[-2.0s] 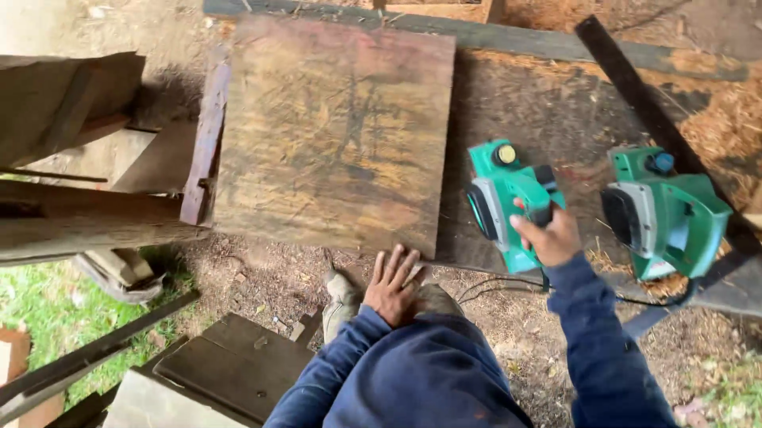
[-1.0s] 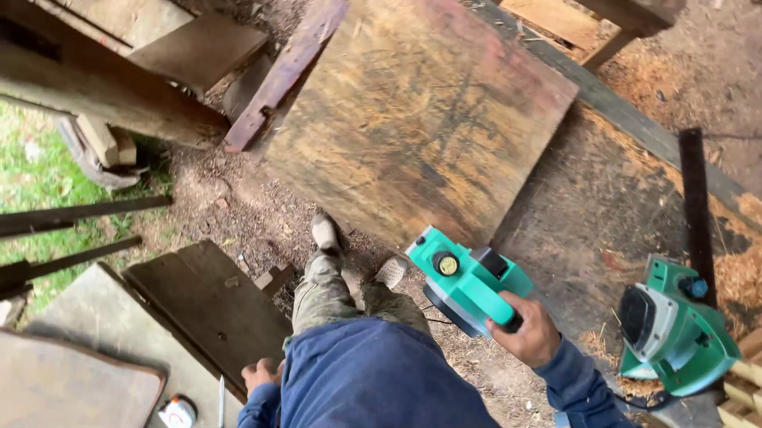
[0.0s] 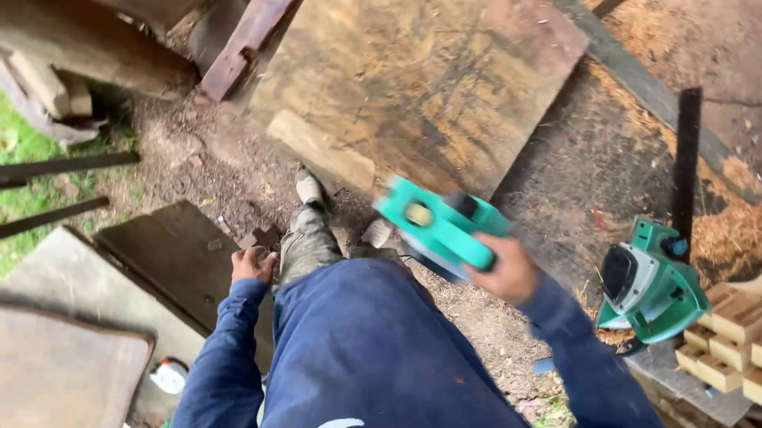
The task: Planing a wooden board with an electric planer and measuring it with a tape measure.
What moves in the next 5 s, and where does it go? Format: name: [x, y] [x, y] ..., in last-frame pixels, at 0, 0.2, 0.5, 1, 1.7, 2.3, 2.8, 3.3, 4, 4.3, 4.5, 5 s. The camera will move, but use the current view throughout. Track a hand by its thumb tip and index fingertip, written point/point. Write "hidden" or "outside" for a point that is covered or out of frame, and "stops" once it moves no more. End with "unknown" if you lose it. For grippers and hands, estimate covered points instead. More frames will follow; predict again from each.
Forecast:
green electric planer with yellow-topped knob: [443, 229] [490, 253] [419, 211] [308, 124] [514, 229] [535, 148] outside [487, 170] outside [542, 12] [457, 138] [532, 17]
square wooden board: [419, 86] [419, 86] [419, 86] [419, 86] [419, 86] outside outside outside outside outside outside outside
left hand: [275, 255]/[261, 249] [269, 268]/[256, 265] [266, 270]/[254, 269] [262, 275]/[249, 272] [377, 41]/outside [413, 16]/outside [412, 11]/outside [419, 6]/outside [409, 4]/outside [407, 2]/outside outside outside
right hand: [462, 264]/[464, 253] [510, 290]/[515, 284] [439, 245]/[445, 234] [317, 160]/[317, 135] [498, 264]/[506, 257] [511, 164]/[517, 168] outside [462, 187]/[470, 188] outside [523, 24]/[540, 21] [429, 158]/[443, 157] [504, 37]/[514, 43]

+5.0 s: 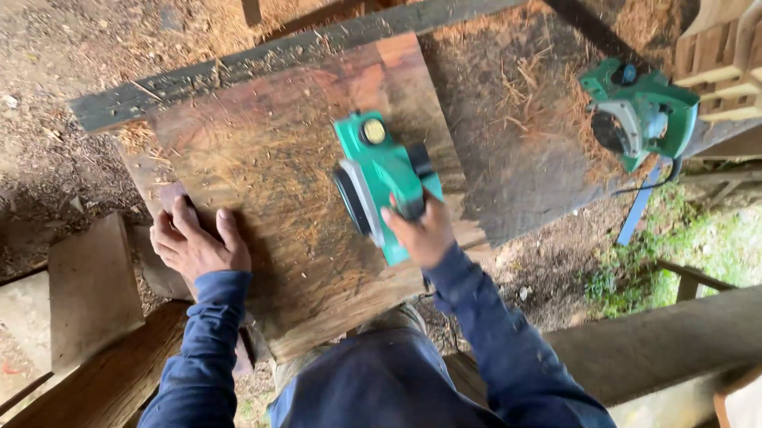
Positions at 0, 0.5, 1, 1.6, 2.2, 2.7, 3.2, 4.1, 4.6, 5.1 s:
green electric planer with yellow-topped knob: [385, 178] [378, 188] [381, 264] [303, 114] [365, 278] [287, 100] [367, 350] [300, 252] [290, 267] [190, 93]
square wooden board: [316, 188] [313, 204] [305, 178] [297, 203] [310, 186] stops
left hand: [225, 211]/[176, 198] [225, 208]/[183, 192] [223, 203]/[184, 186] [217, 208]/[186, 192] [202, 203]/[197, 214] [192, 201]/[196, 211] [195, 189]/[202, 196] [203, 189]/[212, 200] [205, 192]/[215, 196] [204, 195]/[211, 202]
right hand: [385, 212]/[395, 206] [376, 218]/[386, 213] [382, 303]/[392, 295] [308, 143]/[317, 134] [369, 321]/[377, 315] [287, 103]/[299, 102] [370, 393]/[378, 382] [310, 294]/[317, 286] [296, 306]/[304, 298] [189, 93]/[202, 90]

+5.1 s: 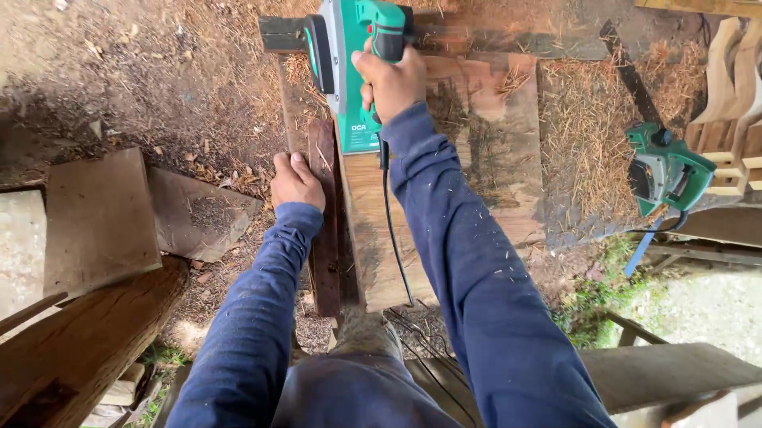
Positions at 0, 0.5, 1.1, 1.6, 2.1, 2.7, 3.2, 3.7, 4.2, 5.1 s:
green electric planer with yellow-topped knob: [358, 59] [410, 325] [363, 144] [384, 146] [427, 277] [390, 53] [450, 295] [416, 108] [451, 231] [426, 76]
left hand: [297, 154]/[294, 163] [297, 153]/[296, 160] [297, 160]/[298, 167] [291, 160]/[290, 168] [289, 158]/[288, 169] [285, 160]/[284, 171] [284, 158]/[283, 168] [275, 160]/[275, 168] [261, 153]/[258, 161] [304, 141]/[258, 132]
right hand: [360, 59]/[368, 60] [413, 364]/[421, 359] [364, 169]/[371, 163] [386, 183]/[394, 177] [427, 317]/[435, 314] [387, 65]/[396, 62] [450, 329]/[458, 325] [409, 121]/[417, 112] [450, 262]/[454, 253] [420, 86]/[425, 80]

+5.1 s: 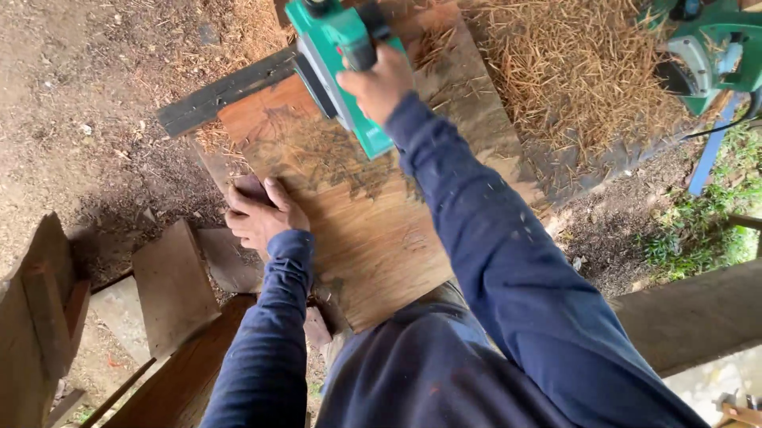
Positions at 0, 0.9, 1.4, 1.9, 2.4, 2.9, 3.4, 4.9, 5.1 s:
green electric planer with yellow-topped knob: [348, 65] [443, 163] [400, 78] [508, 248] [431, 54] [515, 208] [503, 159] [472, 46] [462, 42]
square wooden board: [383, 164] [386, 157] [394, 166] [399, 150] [400, 145] [399, 145] [402, 143] [401, 152] [397, 152]
left hand: [271, 178]/[226, 187] [269, 182]/[226, 191] [266, 180]/[226, 187] [265, 179]/[223, 188] [268, 182]/[225, 189] [257, 184]/[218, 191] [253, 189]/[217, 196] stops
right hand: [345, 80]/[350, 69] [445, 194]/[453, 186] [396, 93]/[405, 88] [515, 287]/[522, 279] [425, 70]/[436, 62] [525, 247]/[530, 236] [506, 192]/[511, 184] [467, 67]/[471, 62] [454, 46]/[466, 38]

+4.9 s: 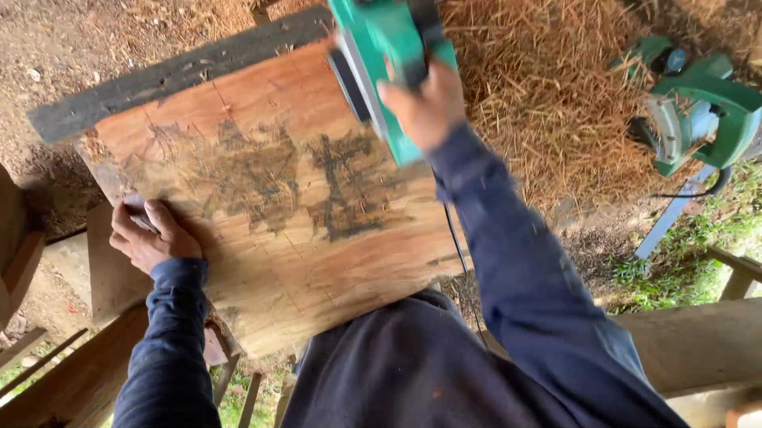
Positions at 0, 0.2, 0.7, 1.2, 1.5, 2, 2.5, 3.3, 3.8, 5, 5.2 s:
green electric planer with yellow-topped knob: [391, 59] [384, 54] [415, 107] [410, 180] [361, 140] [360, 208] [214, 125] [124, 143] [265, 257] [33, 157] [206, 224]
square wooden board: [286, 190] [280, 188] [283, 175] [277, 177] [272, 186] [279, 172] [284, 179] [285, 184] [294, 186] [302, 182] [302, 182]
left hand: [149, 201]/[116, 202] [151, 201]/[120, 202] [148, 196]/[115, 197] [151, 191]/[117, 192] [155, 192]/[118, 194] [153, 185]/[117, 189] [155, 183]/[122, 190] [154, 180]/[118, 189] [161, 185]/[122, 193] [130, 191]/[134, 190] [129, 182]/[131, 180]
right hand: [382, 87]/[392, 78] [372, 56]/[388, 46] [412, 144]/[420, 136] [413, 222]/[421, 208] [371, 177]/[379, 168] [373, 249]/[380, 236] [262, 99]/[270, 86] [198, 114]/[208, 104] [289, 287]/[296, 264] [115, 153]/[119, 124] [251, 242]/[253, 215]

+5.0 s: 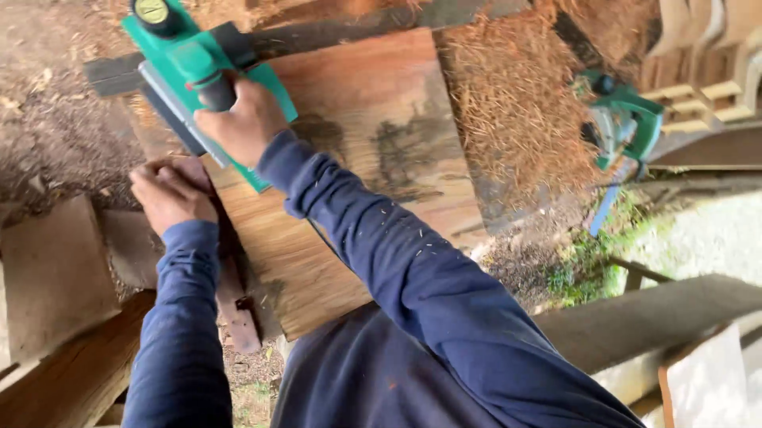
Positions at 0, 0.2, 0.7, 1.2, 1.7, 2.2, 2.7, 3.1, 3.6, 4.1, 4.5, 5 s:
green electric planer with yellow-topped knob: [205, 86] [310, 166] [446, 221] [422, 89] [461, 187] [445, 57] [510, 96] [507, 131] [539, 160] stops
square wooden board: [327, 176] [327, 176] [327, 176] [327, 176] [333, 176] [336, 185] [319, 188] [314, 234] [319, 266] [374, 293] [363, 283] [359, 284]
left hand: [169, 168]/[167, 171] [169, 160]/[165, 161] [162, 158]/[154, 160] [206, 199]/[175, 201] [274, 189]/[232, 184] [263, 185]/[221, 180] [287, 230]/[250, 229] [430, 317]/[402, 327] [464, 296]/[451, 292] [445, 375]/[440, 367] [426, 383]/[422, 374] [429, 391]/[421, 382]
right hand: [205, 116]/[209, 94] [318, 206]/[320, 183] [455, 247]/[460, 242] [420, 108]/[423, 96] [478, 206]/[478, 201] [453, 82]/[452, 67] [516, 110]/[517, 92] [523, 117]/[535, 91] [367, 142]/[362, 107] [458, 212]/[465, 194] [476, 223]/[474, 202] [466, 210]/[465, 208]

